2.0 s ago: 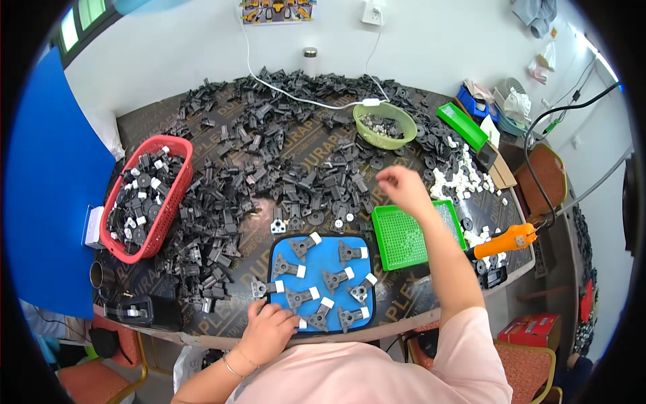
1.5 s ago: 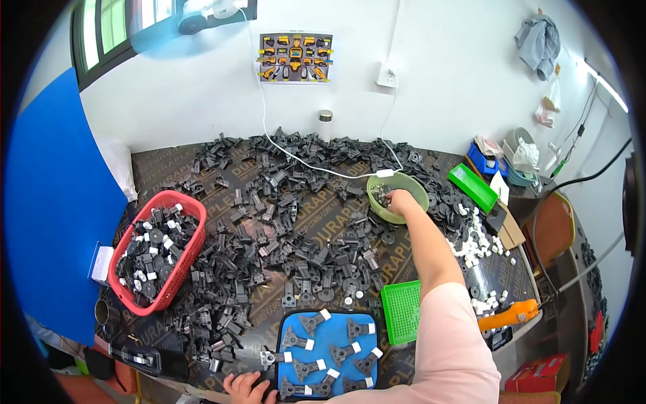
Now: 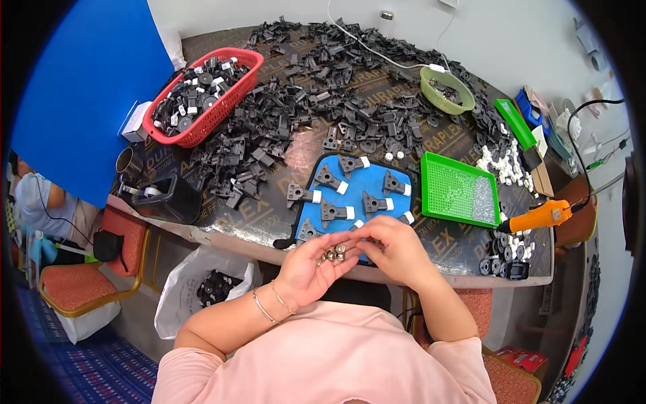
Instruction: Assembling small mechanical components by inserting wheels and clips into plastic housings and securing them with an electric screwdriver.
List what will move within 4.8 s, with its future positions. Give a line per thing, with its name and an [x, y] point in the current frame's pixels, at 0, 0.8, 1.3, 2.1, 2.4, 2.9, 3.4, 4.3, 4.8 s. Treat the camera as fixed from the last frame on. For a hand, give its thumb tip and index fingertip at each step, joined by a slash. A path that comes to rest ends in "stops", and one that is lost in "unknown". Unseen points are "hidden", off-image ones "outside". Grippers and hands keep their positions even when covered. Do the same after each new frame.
handful of small metal bearings: [334, 254] [340, 270] [340, 272] [346, 270] [348, 266] [347, 264] [339, 264] [326, 265] [309, 265]
left hand: [328, 234]/[352, 234] [342, 257]/[352, 254] [341, 258]/[350, 256] [348, 260]/[358, 259] [349, 254]/[359, 253] [348, 249]/[360, 248] unknown
right hand: [362, 245]/[356, 234] [356, 265]/[358, 258] [354, 267]/[356, 258] [404, 227]/[408, 223] [387, 239]/[390, 231] [363, 253]/[363, 246] [384, 203]/[386, 199] [344, 214]/[348, 213] [338, 211]/[341, 205]

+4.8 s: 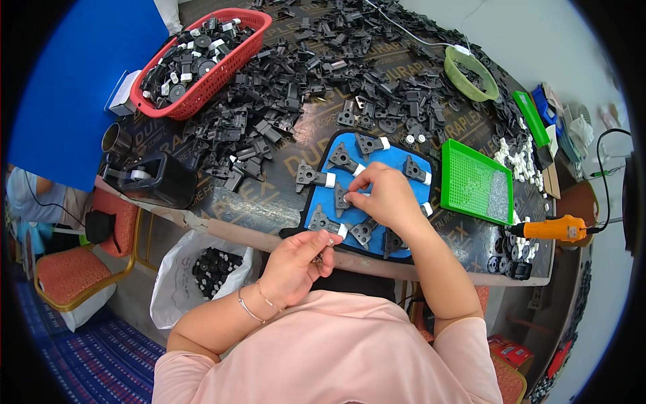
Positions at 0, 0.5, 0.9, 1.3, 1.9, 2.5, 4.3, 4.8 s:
handful of small metal bearings: [320, 259] [306, 251] [294, 246] [285, 232] [293, 230] [281, 225] [277, 225] [277, 222]
left hand: [323, 232]/[338, 240] [306, 219]/[321, 234] [287, 220]/[310, 218] [284, 227]/[292, 206] [286, 233]/[298, 203] [285, 219]/[291, 198] [277, 211]/[285, 203] unknown
right hand: [353, 196]/[356, 189] [326, 237]/[323, 223] [334, 219]/[334, 215] [329, 219]/[334, 213] [308, 222]/[299, 213] [327, 178]/[328, 174] [360, 162]/[358, 148] [353, 158]/[357, 139]

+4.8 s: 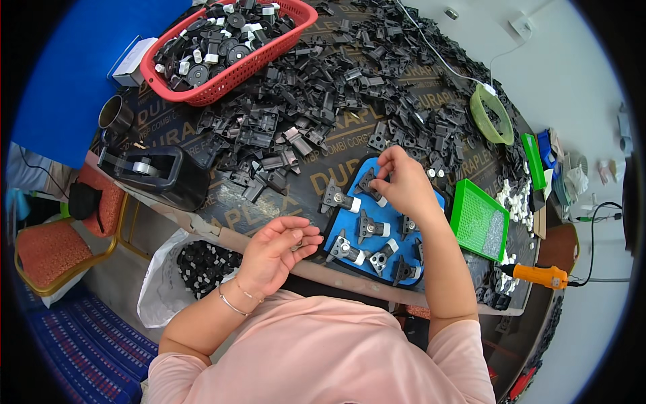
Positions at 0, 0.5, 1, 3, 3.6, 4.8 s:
handful of small metal bearings: [297, 242] [298, 240] [298, 237] [331, 254] [341, 273] [339, 263]
right hand: [377, 184]/[384, 165] [343, 195]/[353, 178] [334, 211]/[341, 192] [343, 247]/[356, 241] [360, 263]/[375, 255] [381, 255]/[394, 241]

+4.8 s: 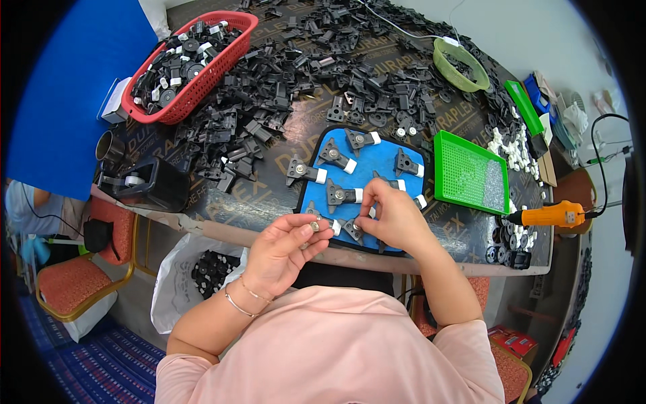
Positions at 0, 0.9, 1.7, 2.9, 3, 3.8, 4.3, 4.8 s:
handful of small metal bearings: [310, 234] [309, 240] [338, 191] hidden hidden hidden hidden hidden
black plastic wheel: hidden hidden hidden hidden [465, 106] [466, 115] [389, 239] [389, 237]
left hand: [308, 228]/[313, 218] [306, 215]/[323, 218] [323, 167]/[352, 174] [255, 219]/[243, 203] [257, 218]/[246, 203] [254, 211]/[247, 202] stops
right hand: [361, 223]/[370, 206] [392, 235]/[407, 225] [392, 185]/[373, 177] [471, 114]/[475, 109] [463, 112]/[470, 104] [452, 122]/[462, 108] [387, 255]/[393, 227] [381, 254]/[394, 227]

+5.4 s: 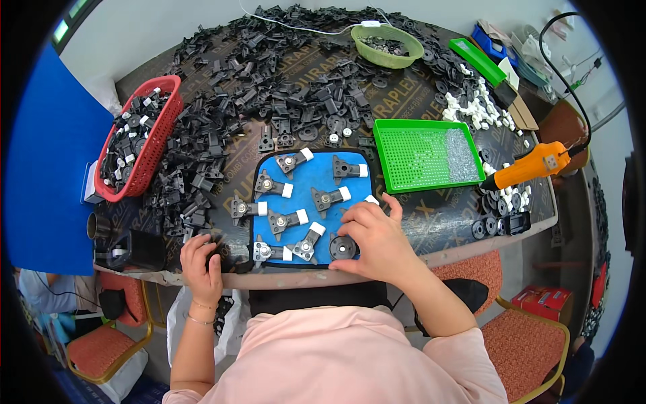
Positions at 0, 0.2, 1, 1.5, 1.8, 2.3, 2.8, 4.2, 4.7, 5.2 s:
orange electric screwdriver: [530, 167] [530, 167] [536, 163] [489, 148] [488, 147] [488, 146] [456, 222] [516, 168] [523, 182] [521, 182]
green perforated screw tray: [428, 155] [428, 155] [428, 155] [428, 155] [428, 155] [428, 155] [428, 155] [428, 155] [425, 157] [414, 174]
left hand: [216, 254]/[213, 247] [216, 254]/[213, 247] [339, 272]/[337, 235] [339, 269]/[339, 241] [340, 269]/[339, 242] [340, 270]/[340, 243] [342, 266]/[343, 240] [351, 197]/[349, 174] [407, 203]/[405, 206] [385, 202]/[384, 201]
right hand: [339, 266]/[347, 238] [340, 268]/[347, 239] [519, 159]/[528, 140] [464, 138]/[477, 129] [461, 138]/[476, 129] [467, 136]/[477, 129] [395, 238]/[414, 210] [502, 161]/[510, 146] [512, 172]/[521, 160] [514, 173]/[521, 161]

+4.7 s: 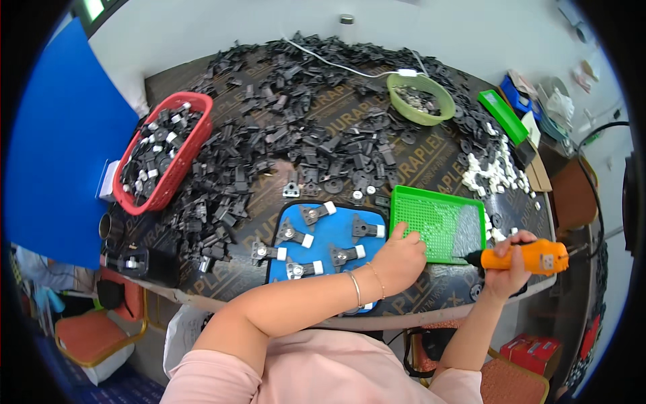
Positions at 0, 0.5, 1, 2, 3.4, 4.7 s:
orange electric screwdriver: [523, 258] [521, 258] [520, 262] [516, 265] [499, 263] [467, 244]
green perforated screw tray: [437, 226] [419, 246] stops
black plastic wheel: [333, 186] [333, 186] [327, 182] [316, 173] [336, 255] [335, 256]
left hand: [414, 263]/[412, 265] [394, 262]/[393, 261] [335, 197]/[336, 181] [310, 173]/[318, 165] [331, 269]/[338, 244] [329, 272]/[334, 246]
right hand: [514, 249]/[525, 237] [516, 250]/[525, 238] [513, 254]/[523, 241] [507, 257]/[517, 244] [484, 259]/[497, 240] [433, 238]/[448, 225]

